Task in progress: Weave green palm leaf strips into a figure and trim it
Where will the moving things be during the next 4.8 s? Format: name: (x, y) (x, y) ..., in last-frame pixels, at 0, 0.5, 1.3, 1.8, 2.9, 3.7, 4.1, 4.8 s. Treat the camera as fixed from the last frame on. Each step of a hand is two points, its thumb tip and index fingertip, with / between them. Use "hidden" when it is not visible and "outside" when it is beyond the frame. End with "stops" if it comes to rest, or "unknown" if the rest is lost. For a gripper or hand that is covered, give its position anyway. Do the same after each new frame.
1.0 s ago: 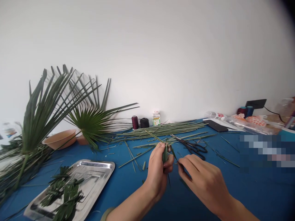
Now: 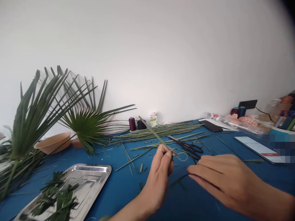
woven palm leaf figure: (171, 153) (169, 153) (167, 154) (173, 158) (168, 158) (173, 161) (174, 158) (178, 157)

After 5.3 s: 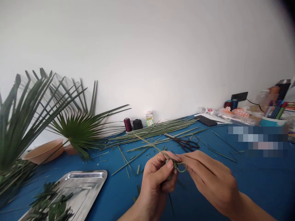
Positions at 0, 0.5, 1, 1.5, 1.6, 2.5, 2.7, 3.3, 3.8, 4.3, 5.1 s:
woven palm leaf figure: (174, 163) (169, 162) (172, 166) (189, 182) (192, 188) (185, 177) (186, 178) (186, 175) (183, 173) (183, 177) (177, 178)
left hand: (174, 159)/(178, 161) (171, 155)/(176, 155) (171, 160)/(175, 161) (192, 183)/(184, 160) (197, 195)/(186, 162) (190, 174)/(187, 174) (190, 173)/(189, 175) (190, 173)/(183, 172) (191, 172)/(180, 170) (181, 160)/(185, 165) (182, 171)/(181, 170)
right hand: (187, 163)/(176, 159) (192, 160)/(183, 158) (193, 163)/(186, 166) (196, 184)/(184, 169) (198, 192)/(183, 177) (198, 169)/(197, 182) (198, 170)/(198, 182) (197, 166)/(196, 183) (197, 167)/(191, 172) (194, 167)/(195, 173) (186, 170)/(192, 180)

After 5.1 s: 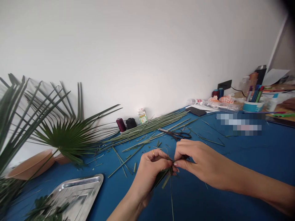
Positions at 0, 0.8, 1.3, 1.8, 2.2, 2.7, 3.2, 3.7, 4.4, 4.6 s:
woven palm leaf figure: (168, 170) (174, 157) (174, 157) (170, 154) (169, 152) (172, 152) (171, 150) (165, 157) (170, 164) (168, 160)
left hand: (172, 163)/(171, 162) (169, 154)/(169, 142) (172, 162)/(170, 148) (168, 150)/(167, 151) (162, 149)/(160, 151) (139, 139)/(159, 140) (139, 138)/(161, 133) (164, 149)/(166, 147) (171, 155)/(172, 158) (168, 152)/(169, 153)
right hand: (176, 161)/(182, 170) (179, 146)/(171, 141) (177, 157)/(169, 154) (182, 149)/(175, 149) (182, 147)/(181, 146) (188, 153)/(188, 152) (189, 159)/(186, 159) (182, 136)/(173, 137) (168, 142)/(171, 150) (168, 142)/(166, 145)

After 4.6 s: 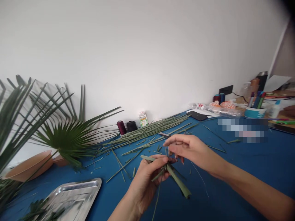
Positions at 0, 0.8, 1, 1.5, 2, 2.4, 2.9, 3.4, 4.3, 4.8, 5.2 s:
woven palm leaf figure: (168, 166) (158, 157) (156, 155) (159, 158) (165, 158) (173, 166) (164, 179) stops
black scissors: (173, 139) (173, 139) (173, 139) (173, 139) (173, 139) (173, 139) (173, 139) (173, 139) (173, 135) (188, 131) (196, 135)
right hand: (168, 147)/(166, 151) (166, 157)/(159, 152) (168, 155)/(164, 153) (171, 156)/(169, 161) (167, 144)/(165, 147) (167, 153)/(170, 156) (167, 146)/(167, 150) (168, 147)/(167, 152) (173, 139)/(171, 136) (188, 130)/(188, 128) (168, 129)/(166, 129)

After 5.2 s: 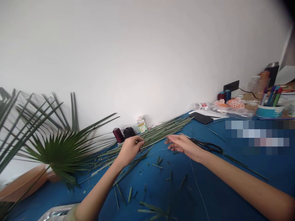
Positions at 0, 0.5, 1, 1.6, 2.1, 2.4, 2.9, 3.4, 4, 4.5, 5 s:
wide green palm leaf strip: (140, 145) (144, 172) (148, 173) (147, 173) (154, 169) (161, 177) (162, 178) (156, 177) (157, 174) (148, 183) (143, 190)
left hand: (145, 142)/(145, 144) (151, 165)/(146, 165) (154, 166)/(147, 171) (150, 163)/(149, 171) (158, 165)/(153, 170) (152, 161)/(152, 168) (159, 174)/(152, 173) (154, 162)/(153, 168) (155, 173)/(155, 179) (150, 181)/(151, 185) (142, 190)/(142, 194)
right hand: (168, 140)/(166, 139) (147, 153)/(151, 163) (152, 158)/(149, 154) (155, 161)/(149, 161) (158, 159)/(157, 161) (159, 156)/(165, 166) (156, 163)/(155, 170) (157, 155)/(156, 161) (171, 140)/(167, 149) (208, 151)/(207, 149) (207, 149)/(204, 140)

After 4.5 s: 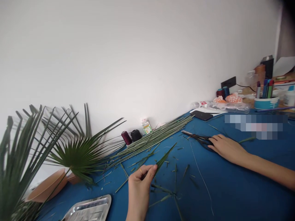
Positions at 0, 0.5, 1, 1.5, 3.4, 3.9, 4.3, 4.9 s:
black scissors: (204, 140) (203, 134) (203, 145) (202, 163) (196, 181) (195, 180) (198, 168) (208, 140)
wide green palm leaf strip: (156, 167) (153, 170) (151, 167) (153, 166) (156, 170) (161, 169) (160, 168) (140, 158)
left hand: (157, 164)/(158, 169) (152, 170)/(152, 174) (150, 164)/(152, 169) (152, 162)/(153, 169) (159, 165)/(160, 171) (166, 165)/(166, 173) (165, 158)/(166, 164) (166, 150)/(166, 147)
right hand: (207, 143)/(207, 141) (205, 141)/(203, 134) unknown

